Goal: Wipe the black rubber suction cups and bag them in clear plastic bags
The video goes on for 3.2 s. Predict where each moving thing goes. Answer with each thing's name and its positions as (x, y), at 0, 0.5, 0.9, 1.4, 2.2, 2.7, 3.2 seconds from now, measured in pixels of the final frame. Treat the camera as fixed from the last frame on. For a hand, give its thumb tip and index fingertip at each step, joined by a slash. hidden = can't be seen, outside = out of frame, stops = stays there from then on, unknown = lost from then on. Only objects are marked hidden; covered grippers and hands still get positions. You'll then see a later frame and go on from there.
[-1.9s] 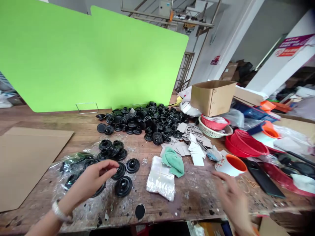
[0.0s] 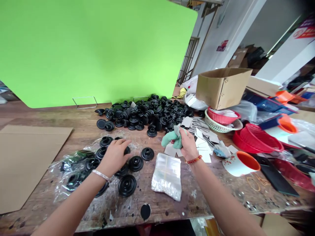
green cloth: (172, 138) (163, 147) (150, 172) (150, 130) (146, 156) (158, 154) (173, 139)
black rubber suction cup: (147, 154) (154, 149) (145, 150) (119, 157) hidden hidden hidden
black rubber suction cup: (152, 132) (152, 132) (152, 132) (149, 132) (145, 137) (141, 142) (138, 143)
left hand: (132, 154)/(136, 144) (161, 149)/(163, 144) (142, 149)/(142, 143) (121, 155)/(121, 147) (149, 150)/(151, 146) (144, 145)/(144, 138) (143, 140)/(144, 135)
right hand: (177, 127)/(176, 132) (163, 145)/(162, 138) (150, 147)/(147, 154) (148, 131)/(152, 131) (149, 157)/(144, 147) (157, 138)/(155, 146) (170, 136)/(171, 135)

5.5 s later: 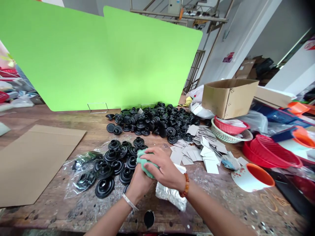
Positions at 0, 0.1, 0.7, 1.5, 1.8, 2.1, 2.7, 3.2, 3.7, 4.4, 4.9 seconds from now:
green cloth: (146, 164) (157, 159) (159, 147) (169, 135) (167, 133) (158, 164) (141, 193) (156, 142) (159, 161) (158, 172) (152, 138)
black rubber suction cup: hidden (153, 171) (123, 148) hidden hidden hidden hidden hidden hidden hidden hidden
black rubber suction cup: hidden hidden hidden (163, 132) (162, 132) (150, 172) (139, 176) (127, 160) hidden hidden hidden
black rubber suction cup: hidden hidden hidden hidden hidden hidden hidden hidden (149, 157) (144, 160) (124, 142)
left hand: (159, 169)/(153, 156) (160, 173)/(149, 159) (128, 145)/(126, 143) (152, 165)/(155, 160) (156, 160)/(153, 143) (162, 174)/(159, 160) (143, 178)/(145, 170) (131, 158)/(131, 152) (150, 159)/(149, 148) (142, 165)/(143, 157) (133, 139)/(128, 133)
right hand: (150, 157)/(144, 155) (155, 148)/(148, 155) (155, 139)/(157, 146) (169, 133)/(170, 132) (167, 136)/(164, 132) (158, 156)/(155, 148) (151, 175)/(139, 176) (157, 144)/(155, 139) (157, 150)/(156, 153) (155, 162)/(148, 163) (152, 141)/(151, 134)

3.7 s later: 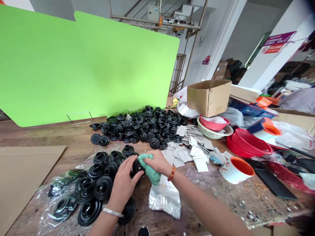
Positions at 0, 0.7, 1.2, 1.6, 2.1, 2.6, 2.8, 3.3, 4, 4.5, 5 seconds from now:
green cloth: (150, 168) (147, 183) (142, 145) (151, 152) (158, 145) (171, 158) (166, 160) (161, 177) (159, 140) (164, 145) (149, 174)
black rubber suction cup: (138, 167) (132, 173) (110, 155) hidden hidden hidden hidden hidden hidden hidden hidden
black rubber suction cup: hidden hidden hidden hidden hidden (163, 146) (157, 151) (155, 185) (109, 165) hidden hidden
black rubber suction cup: hidden hidden hidden hidden hidden hidden hidden hidden hidden (158, 140) (139, 172)
left hand: (140, 169)/(138, 157) (130, 179)/(131, 169) (119, 150)/(115, 143) (133, 135)/(130, 128) (139, 129)/(138, 125) (141, 130)/(139, 126) (153, 144)/(154, 145) (157, 183)/(157, 174) (106, 160)/(106, 157) (140, 169)/(141, 163) (150, 176)/(143, 157)
right hand: (147, 158)/(146, 160) (143, 173)/(136, 175) (142, 148)/(140, 141) (143, 140)/(141, 140) (152, 132)/(149, 133) (163, 144)/(165, 145) (159, 150)/(157, 148) (154, 162)/(149, 173) (161, 142)/(159, 136) (161, 139)/(163, 143) (143, 170)/(145, 169)

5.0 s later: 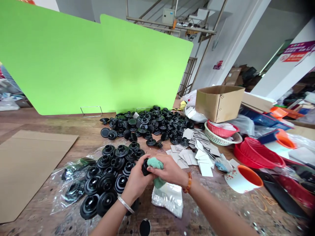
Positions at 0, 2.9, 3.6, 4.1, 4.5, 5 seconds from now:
green cloth: (156, 169) (169, 140) (148, 162) (149, 176) (133, 165) (147, 171)
black rubber suction cup: hidden hidden hidden (146, 164) (146, 168) (145, 174)
left hand: (156, 172)/(150, 154) (104, 154)/(103, 153) (148, 163)/(153, 159) (149, 172)/(147, 160) (140, 166)/(138, 156) (144, 176)/(145, 168)
right hand: (151, 165)/(152, 164) (167, 138)/(169, 135) (147, 157)/(150, 147) (153, 151)/(140, 157) (141, 175)/(137, 161) (147, 171)/(139, 175)

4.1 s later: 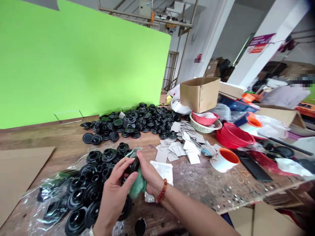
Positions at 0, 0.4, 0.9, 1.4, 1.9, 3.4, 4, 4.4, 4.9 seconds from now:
green cloth: (137, 177) (117, 170) (134, 172) (161, 136) (160, 137) hidden (156, 154) (154, 160) (160, 154)
black rubber suction cup: (133, 165) (133, 170) (132, 177) (97, 159) hidden hidden hidden hidden hidden
black rubber suction cup: hidden hidden hidden hidden hidden hidden (143, 154) (142, 158) (143, 161)
black rubber suction cup: hidden hidden hidden hidden hidden hidden hidden (148, 152) (150, 146)
left hand: (136, 174)/(134, 161) (126, 169)/(124, 158) (132, 179)/(132, 170) (101, 160)/(101, 155) (123, 161)/(121, 154) (97, 153)/(100, 151) (149, 156)/(145, 148) (149, 163)/(143, 150) (147, 165)/(142, 149)
right hand: (139, 151)/(127, 160) (126, 179)/(121, 165) (133, 174)/(127, 178) (159, 134)/(162, 135) (157, 133)/(158, 131) unknown

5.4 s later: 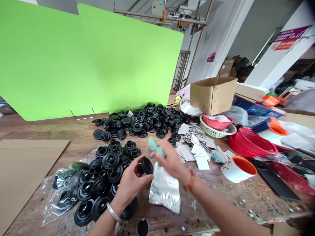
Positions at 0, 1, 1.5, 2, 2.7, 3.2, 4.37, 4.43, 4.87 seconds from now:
green cloth: (156, 148) (171, 146) (153, 161) (160, 185) (152, 179) (174, 140) (150, 174) (152, 171) (164, 135)
black rubber suction cup: (146, 167) (104, 150) hidden hidden hidden hidden hidden hidden hidden
black rubber suction cup: hidden hidden (142, 156) (138, 166) (141, 174) (106, 157) hidden hidden hidden
black rubber suction cup: hidden hidden hidden hidden hidden hidden (143, 164) (141, 158) (138, 159)
left hand: (153, 175)/(147, 157) (111, 148)/(105, 142) (137, 154)/(142, 150) (136, 162)/(140, 161) (142, 173)/(137, 161) (105, 151)/(105, 152) (147, 166)/(143, 154) (142, 159)/(139, 149) (142, 162)/(144, 156)
right hand: (153, 154)/(153, 149) (170, 142)/(170, 137) (153, 158)/(147, 150) (155, 166)/(158, 175) (148, 159)/(150, 171) (174, 136)/(175, 133) (148, 159)/(139, 169) (149, 157)/(142, 167) (161, 134)/(161, 130)

